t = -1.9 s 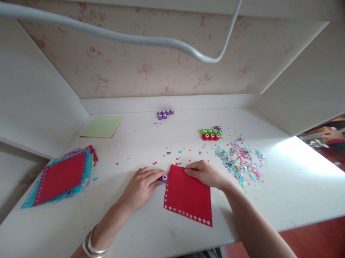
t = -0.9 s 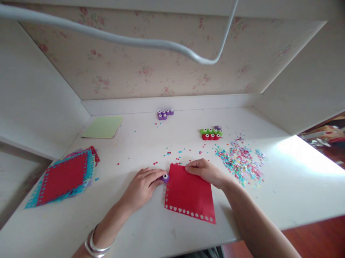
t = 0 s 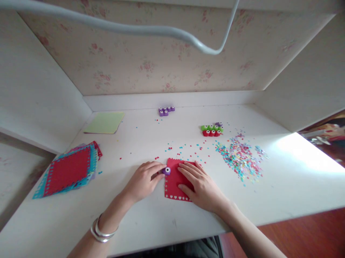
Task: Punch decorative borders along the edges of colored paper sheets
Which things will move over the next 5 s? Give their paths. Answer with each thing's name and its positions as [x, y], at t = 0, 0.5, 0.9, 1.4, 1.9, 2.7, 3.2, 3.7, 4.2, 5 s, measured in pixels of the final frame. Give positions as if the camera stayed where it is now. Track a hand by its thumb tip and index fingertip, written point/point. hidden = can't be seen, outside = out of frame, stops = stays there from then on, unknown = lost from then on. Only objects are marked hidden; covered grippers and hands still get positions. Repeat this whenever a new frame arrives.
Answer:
purple craft punch: [166, 171] [166, 173] [166, 173] [166, 175] [167, 176] [164, 172] [159, 171] [177, 174] [216, 121] [213, 124]
left hand: [164, 175]/[168, 168] [163, 176]/[168, 170] [163, 176]/[168, 169] [165, 167]/[168, 170] [171, 169]/[169, 175] [168, 165]/[166, 170] [160, 176]/[164, 165] [174, 178]/[173, 162] [162, 173]/[169, 167] [155, 171]/[166, 164]
right hand: [182, 186]/[176, 169] [182, 185]/[177, 169] [182, 186]/[177, 168] [182, 186]/[177, 169] [182, 187]/[177, 170] [182, 186]/[177, 170] [182, 185]/[177, 169] [182, 173]/[177, 174] [217, 118]/[217, 119] [171, 118]/[171, 111]

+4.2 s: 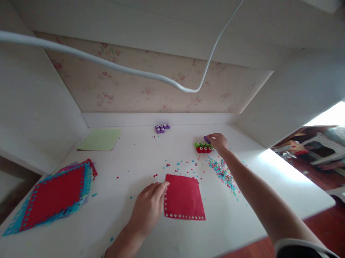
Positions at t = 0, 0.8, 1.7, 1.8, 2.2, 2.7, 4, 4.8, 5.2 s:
red paper sheet: [183, 196] [183, 196] [183, 196] [183, 196] [183, 196] [183, 198] [189, 201] [190, 205] [189, 207]
purple craft punch: [162, 130] [162, 130] [161, 137] [162, 138] [156, 172] hidden [165, 185] [167, 188] [167, 189]
left hand: [164, 190]/[170, 184] [156, 189]/[167, 181] [160, 187]/[166, 183] [159, 186]/[164, 182] [147, 178]/[152, 170] [154, 189]/[169, 174] [163, 187]/[169, 180] [166, 190]/[172, 183] [166, 191]/[173, 183]
right hand: [208, 136]/[208, 137] [169, 136]/[168, 129] [160, 139]/[159, 134] [160, 140]/[159, 137] [157, 174]/[150, 165] [183, 189]/[182, 175] [188, 183]/[184, 184] [187, 186]/[184, 189] [186, 186]/[181, 187]

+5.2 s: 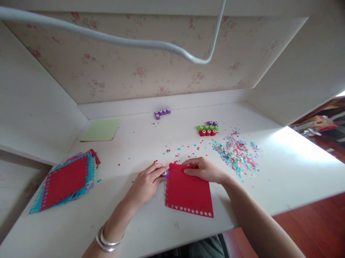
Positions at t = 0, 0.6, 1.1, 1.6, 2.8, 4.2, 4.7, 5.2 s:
left hand: [164, 176]/[171, 168] [163, 178]/[169, 170] [163, 181]/[169, 172] [163, 182]/[169, 172] [172, 171]/[169, 180] unknown
right hand: [185, 171]/[180, 171] [183, 187]/[175, 175] [182, 187]/[175, 175] [182, 186]/[176, 174] [183, 187]/[177, 176] [137, 178]/[145, 183] [141, 174]/[145, 180] [183, 156]/[177, 165]

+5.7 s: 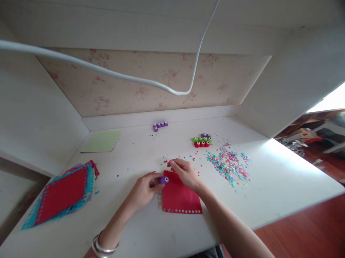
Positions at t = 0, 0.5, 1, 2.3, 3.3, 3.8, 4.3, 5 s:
red paper sheet: [181, 193] [174, 185] [176, 191] [177, 196] [177, 191] stops
purple craft punch: [164, 180] [161, 177] [162, 179] [162, 178] [157, 173] [164, 176] [202, 135] [199, 135]
left hand: [164, 185]/[165, 178] [161, 180]/[161, 172] [162, 181]/[164, 175] [162, 182]/[162, 176] [157, 173]/[155, 169] [163, 178]/[163, 171] [161, 182]/[165, 180] [160, 185]/[164, 184]
right hand: [171, 162]/[168, 168] [168, 181]/[163, 177] [166, 181]/[162, 181] [167, 179]/[165, 178] [172, 178]/[166, 172] [167, 179]/[162, 175] [202, 134]/[202, 133] [198, 133]/[201, 134]

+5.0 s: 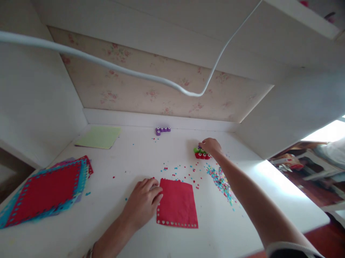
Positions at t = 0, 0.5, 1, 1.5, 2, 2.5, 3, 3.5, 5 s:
red paper sheet: [177, 203] [177, 203] [177, 203] [177, 203] [183, 202] [187, 206] [185, 206] [183, 207] [179, 206]
purple craft punch: [158, 133] [158, 133] [153, 162] [156, 183] [157, 183] [159, 184] [160, 185] [161, 186] [162, 189]
left hand: [160, 193]/[164, 193] [155, 186]/[158, 189] [147, 179]/[152, 172] [156, 189]/[160, 176] [156, 188]/[158, 180] [155, 188]/[160, 179] [156, 189]/[162, 181] [158, 189]/[163, 181] [159, 193]/[164, 185]
right hand: [201, 143]/[203, 144] [154, 135]/[155, 130] [155, 163]/[152, 154] [171, 180]/[168, 169] [182, 185]/[182, 187] [185, 186]/[179, 181] [183, 188]/[177, 182] [182, 188]/[176, 185] [176, 197]/[171, 188]

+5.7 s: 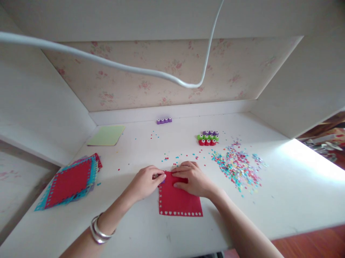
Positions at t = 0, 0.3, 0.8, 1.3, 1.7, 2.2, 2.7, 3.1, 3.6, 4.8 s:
purple craft punch: [163, 179] [163, 181] [163, 180] [164, 181] [163, 180] [163, 180] [157, 180] [155, 174] [188, 136] [202, 131]
left hand: [165, 175]/[167, 177] [165, 175]/[166, 178] [166, 175]/[164, 179] [167, 176]/[163, 179] [169, 177]/[162, 178] [168, 177]/[164, 178] [159, 172]/[158, 175] [156, 176]/[157, 171] [188, 139]/[188, 135] [164, 121]/[164, 116]
right hand: [176, 185]/[171, 177] [177, 184]/[172, 177] [177, 184]/[171, 176] [177, 184]/[172, 177] [177, 184]/[172, 177] [177, 185]/[171, 178] [177, 186]/[171, 178] [176, 186]/[171, 177] [175, 185]/[172, 176] [176, 183]/[173, 165]

